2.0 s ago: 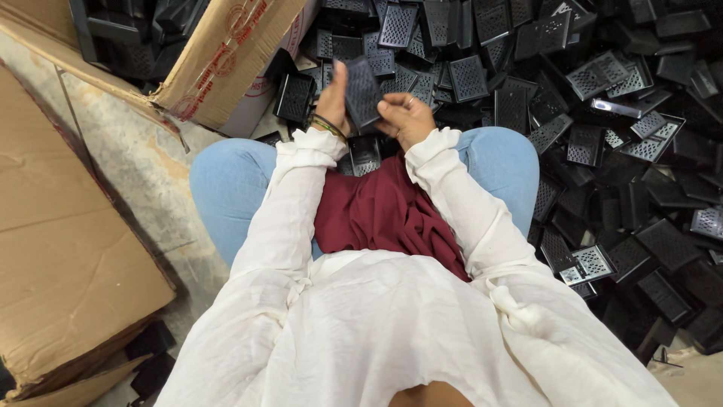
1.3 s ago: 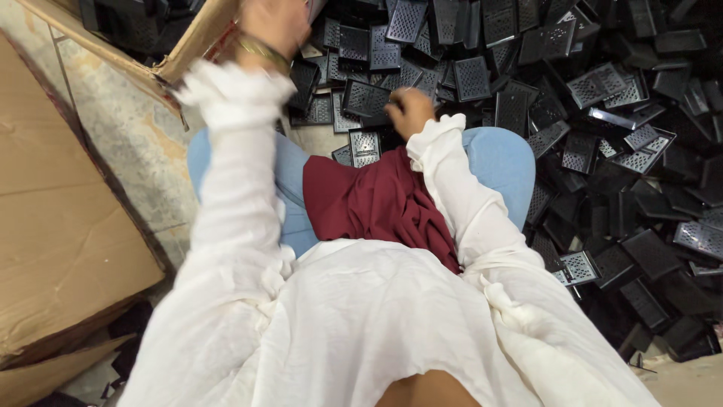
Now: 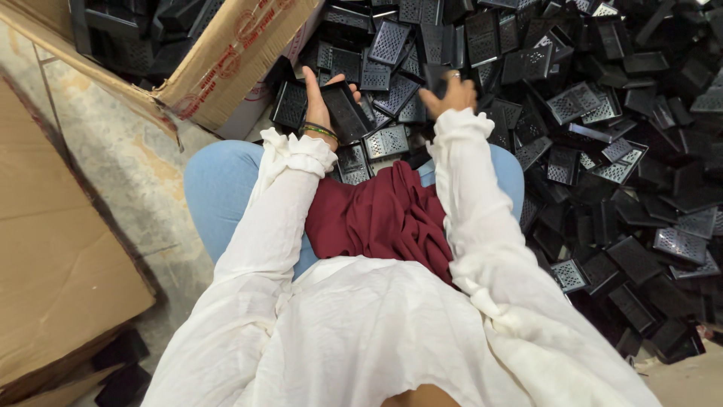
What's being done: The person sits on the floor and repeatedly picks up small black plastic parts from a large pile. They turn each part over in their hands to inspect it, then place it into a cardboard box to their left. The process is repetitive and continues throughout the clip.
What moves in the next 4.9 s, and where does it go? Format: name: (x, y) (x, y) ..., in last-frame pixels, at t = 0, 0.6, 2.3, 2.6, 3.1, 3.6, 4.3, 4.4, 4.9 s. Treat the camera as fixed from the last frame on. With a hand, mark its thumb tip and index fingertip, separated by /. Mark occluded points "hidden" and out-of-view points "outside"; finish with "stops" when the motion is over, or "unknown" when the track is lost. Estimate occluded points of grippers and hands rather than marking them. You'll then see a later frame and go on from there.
black plastic tray: (345, 111) (372, 117) hidden hidden hidden hidden hidden hidden hidden
black perforated plastic cover: (437, 79) (380, 116) hidden hidden hidden hidden hidden hidden hidden
black plastic tray: hidden hidden (392, 128) (394, 131) (392, 106) (415, 105) (435, 107) (436, 107) (438, 114)
black perforated plastic cover: hidden hidden hidden hidden hidden (504, 95) (445, 109) stops
left hand: (301, 61)/(347, 68) (343, 76)/(377, 77) outside/(339, 26) (384, 82)/(370, 85) (394, 60)/(378, 57) (376, 56)/(419, 54) (410, 72)/(437, 66) (416, 73)/(438, 66) (445, 74)/(454, 62)
right hand: (417, 94)/(444, 75) (368, 139)/(379, 115) (442, 119)/(450, 104) (410, 142)/(406, 135) (488, 95)/(492, 74) (501, 119)/(513, 96) (437, 129)/(448, 102) (438, 130)/(449, 102) (461, 117)/(456, 104)

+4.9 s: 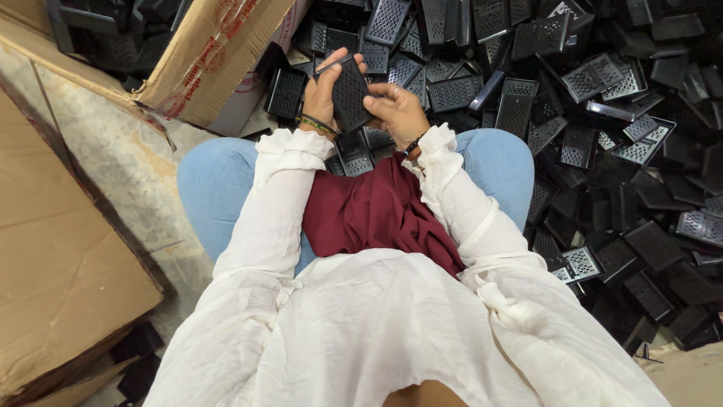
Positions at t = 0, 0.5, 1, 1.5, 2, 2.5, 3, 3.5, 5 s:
black plastic tray: (354, 154) (354, 152) (350, 132) (343, 111) (360, 108) (368, 61) (354, 87) (353, 85) hidden
black perforated plastic cover: hidden (376, 100) (376, 100) (366, 92) (383, 107) (384, 79) (361, 87) (354, 85) hidden
left hand: (337, 57)/(350, 45) outside (367, 75)/(345, 73) (347, 62)/(337, 50) (372, 60)/(359, 74) (372, 43)/(370, 55) (306, 34)/(358, 33) (343, 40)/(353, 19) (369, 109)/(351, 114)
right hand: (371, 97)/(370, 85) (342, 150)/(355, 143) (340, 127)/(346, 127) (382, 96)/(371, 84) (374, 89)/(378, 84) (369, 95)/(381, 69) (350, 110)/(360, 86) (371, 90)/(371, 75) (393, 82)/(429, 38)

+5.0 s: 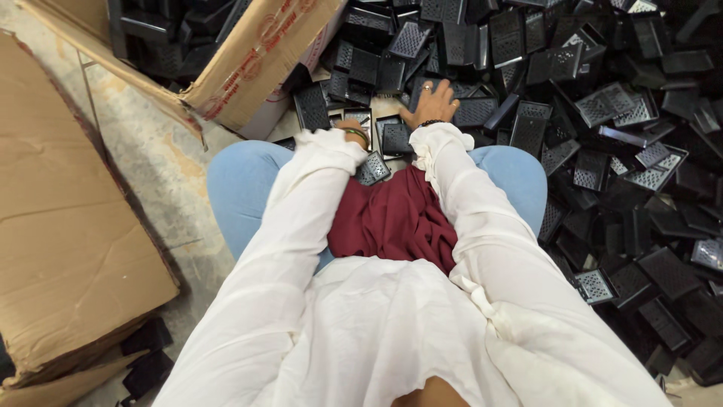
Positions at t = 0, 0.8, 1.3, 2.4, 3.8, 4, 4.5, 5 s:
black plastic tray: (357, 122) (358, 123) (356, 113) (373, 118) hidden hidden hidden hidden
black perforated plastic cover: (423, 93) (438, 87) (405, 105) (381, 119) hidden hidden hidden hidden
black plastic tray: (395, 138) (395, 138) (395, 138) hidden (402, 140) (400, 138) (367, 120) (367, 127)
left hand: (372, 132)/(356, 136) (374, 141)/(363, 144) (330, 74)/(353, 76) (345, 73)/(382, 69) (311, 3)/(318, 2) (378, 96)/(369, 89) (357, 74)/(366, 62) (375, 80)/(359, 73)
right hand: (396, 109)/(430, 74) (428, 91)/(448, 79) (408, 93)/(409, 96) (371, 140)/(381, 116) (413, 152)/(415, 114) (406, 155)/(410, 120) (397, 113)/(399, 111) (461, 108)/(464, 95)

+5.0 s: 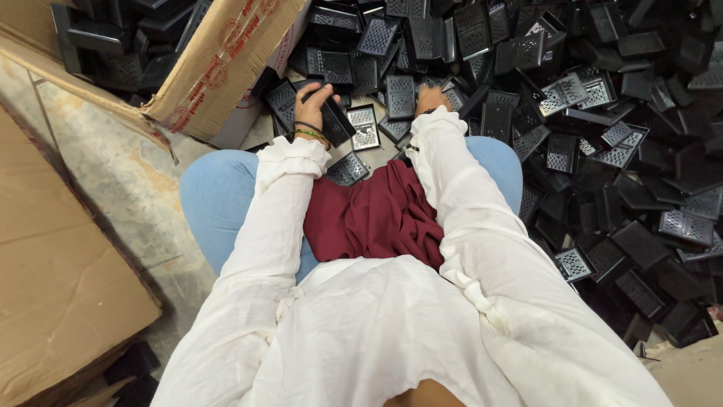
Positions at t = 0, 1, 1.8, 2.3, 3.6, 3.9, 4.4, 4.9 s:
black plastic tray: (332, 119) (331, 113) (334, 113) (313, 32) (145, 40) stops
black perforated plastic cover: (430, 88) (343, 113) (337, 113) (315, 31) (145, 38) stops
black plastic tray: (363, 127) (363, 127) (363, 127) (363, 127) (331, 108) (350, 139) (336, 116) (349, 115)
black perforated plastic cover: hidden hidden hidden hidden hidden (385, 89) (360, 107) (355, 118)
left hand: (334, 72)/(319, 66) (284, 68)/(334, 65) (323, 71)/(331, 57) (323, 50)/(315, 69) (317, 82)/(325, 59) (360, 85)/(364, 100) (296, 65)/(344, 67) (336, 76)/(348, 69)
right hand: (422, 95)/(424, 82) (338, 135)/(348, 107) (358, 125)/(352, 114) (393, 95)/(394, 88) (436, 92)/(443, 74) (403, 93)/(414, 83) (353, 130)/(363, 104) (341, 142)/(355, 109)

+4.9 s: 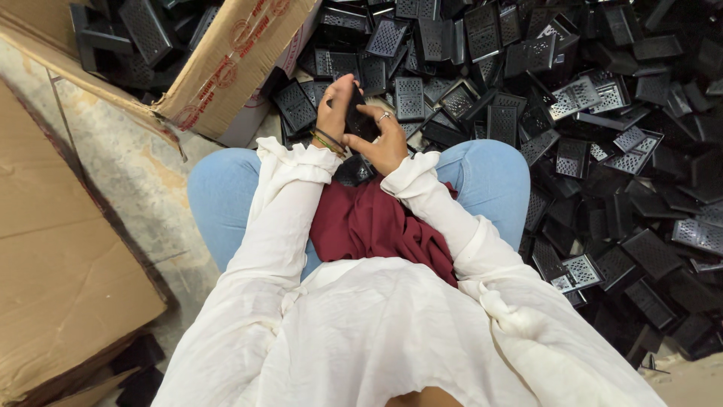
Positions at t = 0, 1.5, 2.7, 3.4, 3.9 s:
black plastic tray: (354, 171) (350, 174) (332, 113) (345, 136) (351, 147)
left hand: (342, 73)/(355, 66) (316, 88)/(317, 88) (329, 71)/(322, 60) (354, 92)/(342, 83) (371, 97)/(366, 96)
right hand: (347, 140)/(361, 107) (360, 175)/(350, 148) (388, 148)/(377, 145) (471, 127)/(478, 116) (413, 117)/(409, 107)

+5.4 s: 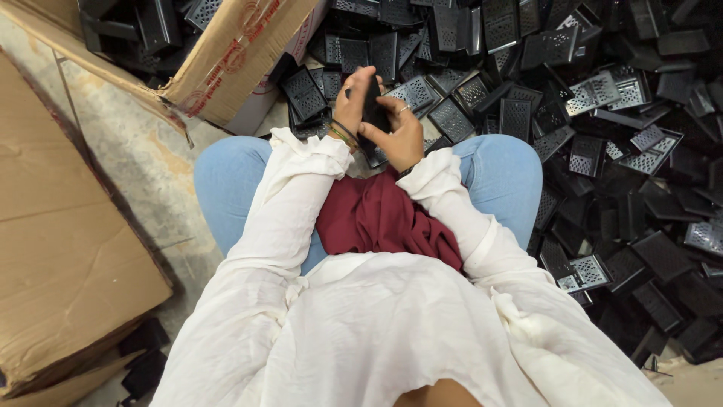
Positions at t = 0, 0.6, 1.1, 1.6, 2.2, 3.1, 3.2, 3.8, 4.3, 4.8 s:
black plastic tray: (371, 104) (382, 72) hidden hidden hidden hidden hidden hidden hidden hidden
black perforated plastic cover: (376, 107) (383, 69) hidden hidden hidden hidden hidden hidden hidden hidden
black plastic tray: (380, 133) (380, 133) (372, 133) (361, 102) (352, 114) (370, 118) (375, 119) (381, 126) (369, 96) (386, 96)
left hand: (358, 61)/(378, 60) (390, 85)/(378, 78) outside (360, 55)/(360, 51) (353, 79)/(344, 65) (377, 77)/(371, 72) (379, 80)/(374, 75) (374, 62)/(395, 83) (324, 40)/(376, 46) (390, 74)/(384, 51)
right hand: (363, 126)/(377, 99) (409, 93)/(409, 86) (355, 162)/(368, 152) (407, 109)/(416, 95) (491, 81)/(515, 60) (459, 78)/(480, 52) (458, 80)/(471, 61) (406, 108)/(406, 95) (378, 108)/(389, 89) (371, 119)/(383, 94)

